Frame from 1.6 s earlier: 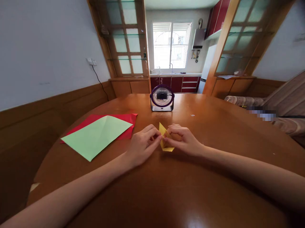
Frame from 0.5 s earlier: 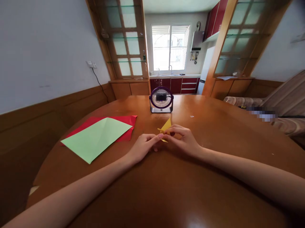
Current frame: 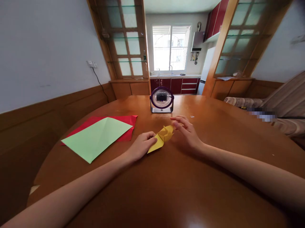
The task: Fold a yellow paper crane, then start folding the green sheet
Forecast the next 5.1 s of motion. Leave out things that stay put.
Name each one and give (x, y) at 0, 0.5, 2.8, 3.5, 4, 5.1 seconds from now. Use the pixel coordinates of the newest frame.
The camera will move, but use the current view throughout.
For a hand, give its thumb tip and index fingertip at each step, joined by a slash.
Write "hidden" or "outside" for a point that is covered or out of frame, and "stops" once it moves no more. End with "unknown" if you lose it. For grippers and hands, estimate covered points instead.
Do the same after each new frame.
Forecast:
yellow paper crane: (161, 137) (164, 135) hidden (224, 119) stops
left hand: (159, 140)/(156, 144) (161, 141)/(155, 141) (197, 120)/(198, 118) (197, 121)/(198, 119) (195, 117)/(198, 115) (128, 133)/(123, 128)
right hand: (174, 124)/(170, 120) (172, 129)/(171, 128) unknown

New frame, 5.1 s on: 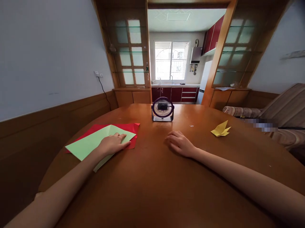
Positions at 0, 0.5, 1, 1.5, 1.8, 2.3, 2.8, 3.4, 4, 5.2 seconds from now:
green paper sheet: (100, 143) (112, 151) (120, 149) (124, 145) (138, 147) (158, 149) (164, 156) (177, 150) (179, 148) (173, 151)
red paper sheet: (110, 131) (125, 138) (130, 139) (124, 140) (113, 137) (117, 141) (120, 140) stops
left hand: (130, 141)/(126, 136) (140, 149)/(136, 149) (147, 149)/(142, 147) (138, 136)/(140, 137) (127, 135)/(126, 134) (128, 135)/(126, 129) (165, 155)/(167, 148) (166, 150)/(173, 148) (185, 161)/(188, 152) (188, 176)/(185, 157)
right hand: (170, 142)/(165, 141) (161, 141)/(155, 138) (150, 146)/(151, 134) (151, 142)/(148, 141) (163, 144)/(159, 145) (185, 156)/(181, 156) (192, 154)/(190, 155) (190, 136)/(187, 137) (185, 139)/(183, 137) (184, 139)/(183, 134)

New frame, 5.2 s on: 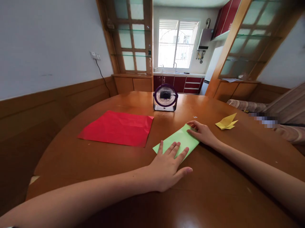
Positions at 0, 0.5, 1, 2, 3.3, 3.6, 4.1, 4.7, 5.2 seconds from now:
green paper sheet: (177, 142) (177, 143) (179, 139) (180, 137) (187, 153) (187, 153) (187, 153) (187, 152) (187, 149)
left hand: (193, 169)/(189, 149) (191, 169)/(187, 149) (169, 145)/(164, 129) (163, 134)/(163, 135) (169, 142)/(164, 137) (169, 142)/(164, 137) (167, 141)/(165, 143) (166, 138)/(162, 142) (165, 137)/(163, 139)
right hand: (188, 130)/(187, 125) (187, 130)/(186, 125) (195, 124)/(195, 118) (184, 115)/(183, 123) (167, 142)/(168, 144) (167, 142)/(167, 144) (167, 141)/(166, 143) (167, 138)/(166, 140) (169, 132)/(169, 134)

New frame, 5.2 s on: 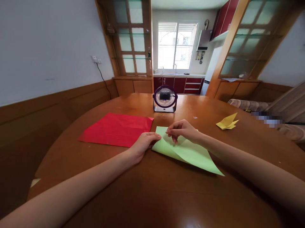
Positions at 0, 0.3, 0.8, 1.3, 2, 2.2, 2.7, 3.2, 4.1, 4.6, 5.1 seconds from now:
green paper sheet: (186, 150) (185, 149) (182, 152) (182, 152) (178, 142) (176, 140) (185, 135) (186, 140) stops
left hand: (164, 138)/(162, 140) (164, 137)/(162, 140) (164, 138)/(161, 142) (171, 154)/(173, 150) (174, 159)/(175, 162) (172, 148)/(162, 161) (176, 151)/(175, 147) (164, 141)/(158, 131) (200, 166)/(195, 145) (201, 167)/(194, 146) (202, 167)/(192, 145)
right hand: (168, 133)/(168, 135) (170, 128)/(174, 130) (188, 123)/(198, 129) (193, 131)/(196, 133) (202, 129)/(192, 123) (210, 150)/(193, 139) (201, 127)/(199, 132) (196, 130)/(198, 134) (198, 131)/(200, 134) stops

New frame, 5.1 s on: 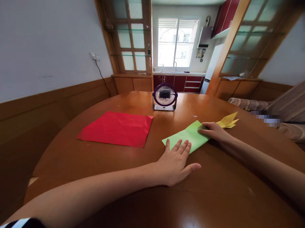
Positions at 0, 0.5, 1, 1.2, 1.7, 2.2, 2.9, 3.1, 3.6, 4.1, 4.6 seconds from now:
green paper sheet: (186, 138) (186, 139) (186, 139) (186, 139) (186, 138) (186, 141) (188, 142) (187, 143) (185, 143) (185, 146) (174, 143)
right hand: (198, 131)/(201, 133) (198, 131)/(200, 133) (198, 131)/(200, 133) (198, 131)/(200, 133) (199, 130)/(198, 127) (200, 131)/(195, 130) (199, 131)/(196, 130) (199, 131)/(196, 130) (199, 133)/(197, 132) (196, 133)/(199, 134) (199, 122)/(198, 125)

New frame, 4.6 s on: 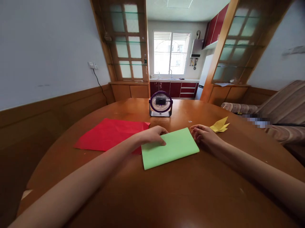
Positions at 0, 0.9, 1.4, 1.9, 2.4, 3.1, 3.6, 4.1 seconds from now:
green paper sheet: (169, 148) (169, 154) (169, 152) (169, 152) (169, 152) (173, 146) (173, 143) (173, 143)
left hand: (165, 145)/(169, 139) (171, 142)/(168, 144) (170, 140)/(167, 143) (170, 140)/(166, 143) (170, 140)/(166, 143) (157, 145)/(153, 142) (156, 137)/(153, 137) (155, 135)/(151, 138)
right hand: (192, 127)/(191, 130) (187, 135)/(185, 133) (189, 133)/(188, 131) (189, 133)/(187, 131) (189, 133)/(187, 131) (192, 130)/(192, 129) stops

